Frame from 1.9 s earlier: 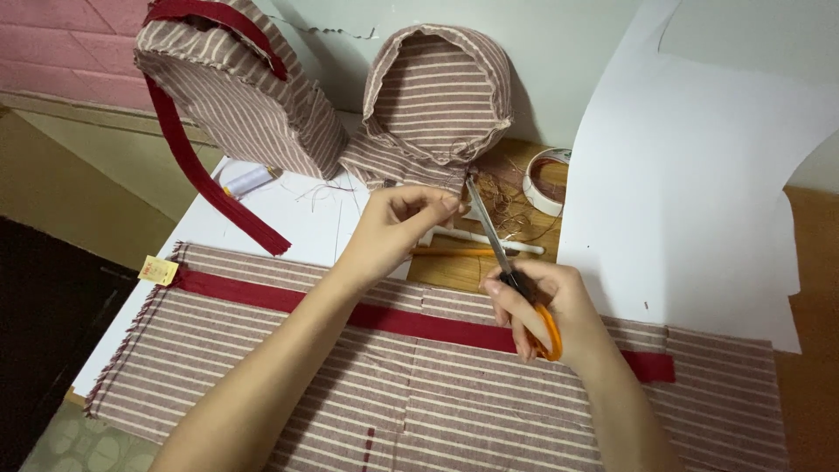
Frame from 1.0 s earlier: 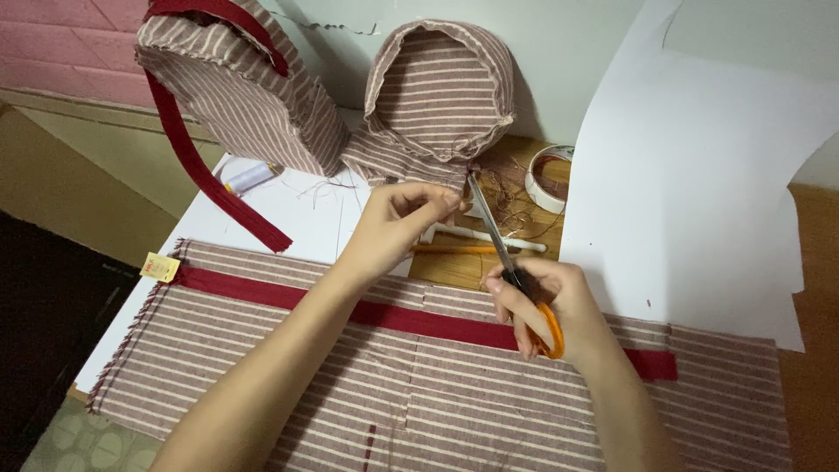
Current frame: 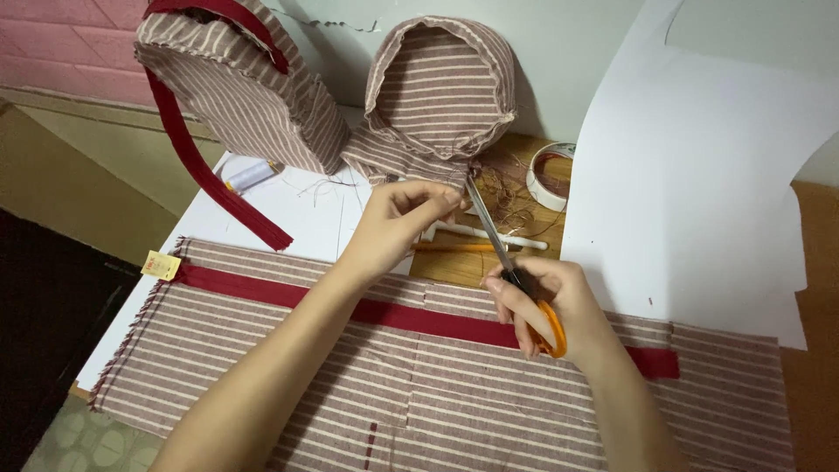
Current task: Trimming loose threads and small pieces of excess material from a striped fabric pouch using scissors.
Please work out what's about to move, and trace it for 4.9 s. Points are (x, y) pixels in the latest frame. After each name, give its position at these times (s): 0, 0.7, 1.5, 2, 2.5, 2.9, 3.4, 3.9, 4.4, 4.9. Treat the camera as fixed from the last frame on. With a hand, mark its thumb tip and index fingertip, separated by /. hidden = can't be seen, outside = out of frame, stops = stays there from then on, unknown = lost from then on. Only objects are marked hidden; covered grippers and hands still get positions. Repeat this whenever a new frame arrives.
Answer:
orange-handled scissors: (510, 269) (509, 268) (509, 270) (509, 269) (504, 270) (508, 271) (506, 270) (505, 270) (507, 268) (555, 242)
left hand: (458, 195)/(469, 196) (457, 194)/(467, 194) (458, 193)/(469, 196) (460, 197)/(469, 202) (461, 196)/(470, 201) (456, 192)/(467, 197) (455, 194)/(466, 200) (453, 196)/(465, 201) (456, 198)/(467, 203) (488, 254)/(496, 265)
right hand: (489, 285)/(483, 285) (489, 284)/(483, 284) (488, 285)/(483, 286) (491, 285)/(485, 284) (488, 294)/(484, 283) (489, 288)/(481, 286) (488, 285)/(481, 283) (485, 287)/(480, 284) (488, 289)/(486, 280) (509, 268)/(535, 257)

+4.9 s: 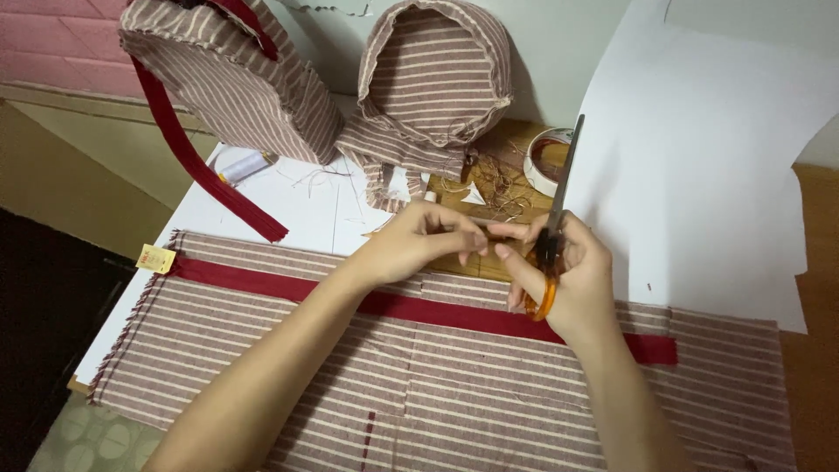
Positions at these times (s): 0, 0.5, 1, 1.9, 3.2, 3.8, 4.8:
orange-handled scissors: (552, 229) (558, 231) (584, 226) (526, 236) (503, 260) stops
left hand: (484, 242)/(492, 254) (483, 254)/(492, 262) (473, 230)/(483, 228) (454, 183)/(458, 176) (450, 189)/(452, 191) stops
right hand: (505, 256)/(532, 245) (504, 257)/(535, 246) (528, 241)/(561, 233) (497, 251)/(493, 244) (491, 285)/(479, 265) (491, 286)/(480, 266) (483, 278)/(476, 264)

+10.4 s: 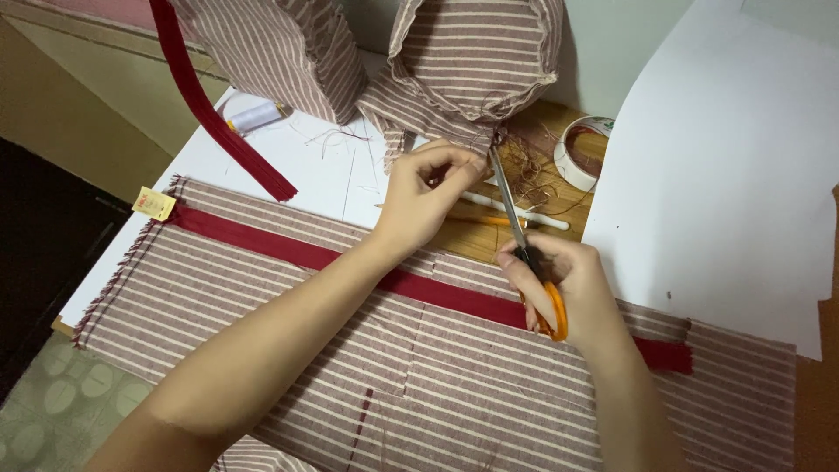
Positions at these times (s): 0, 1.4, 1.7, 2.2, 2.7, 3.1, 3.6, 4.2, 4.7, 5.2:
orange-handled scissors: (524, 249) (525, 249) (523, 249) (525, 247) (523, 249) (522, 250) (544, 235) (573, 228) (583, 225) (585, 226)
left hand: (485, 164)/(488, 171) (486, 161)/(489, 168) (486, 163)/(491, 168) (482, 160)/(490, 165) (483, 162)/(490, 167) (484, 161)/(489, 168) (491, 171)/(496, 179) (513, 230)/(511, 235) (512, 222)/(512, 209) (514, 237)/(515, 222)
right hand: (502, 267)/(500, 261) (502, 265)/(500, 258) (499, 269)/(497, 259) (500, 264)/(500, 253) (497, 266)/(496, 259) (497, 267)/(494, 261) (511, 251)/(520, 238) (523, 240)/(550, 232) (529, 237)/(559, 234) (531, 235)/(557, 235)

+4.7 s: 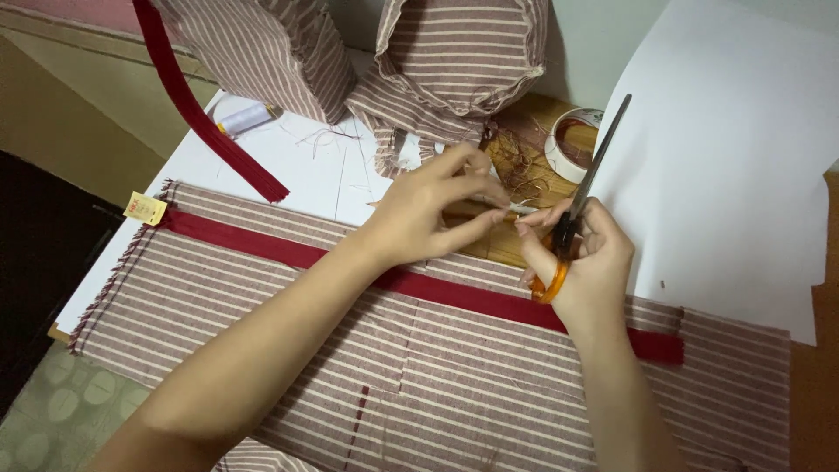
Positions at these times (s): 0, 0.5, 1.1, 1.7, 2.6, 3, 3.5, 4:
orange-handled scissors: (570, 218) (573, 218) (570, 214) (522, 241) (516, 243) (513, 244) stops
left hand: (500, 217)/(500, 203) (503, 231)/(504, 217) (495, 204)/(494, 194) (473, 156)/(470, 153) (464, 157)/(468, 156) stops
right hand: (518, 231)/(547, 227) (519, 229)/(546, 228) (521, 229)/(538, 213) (495, 251)/(491, 252) (490, 256)/(488, 264) (487, 258)/(486, 264) stops

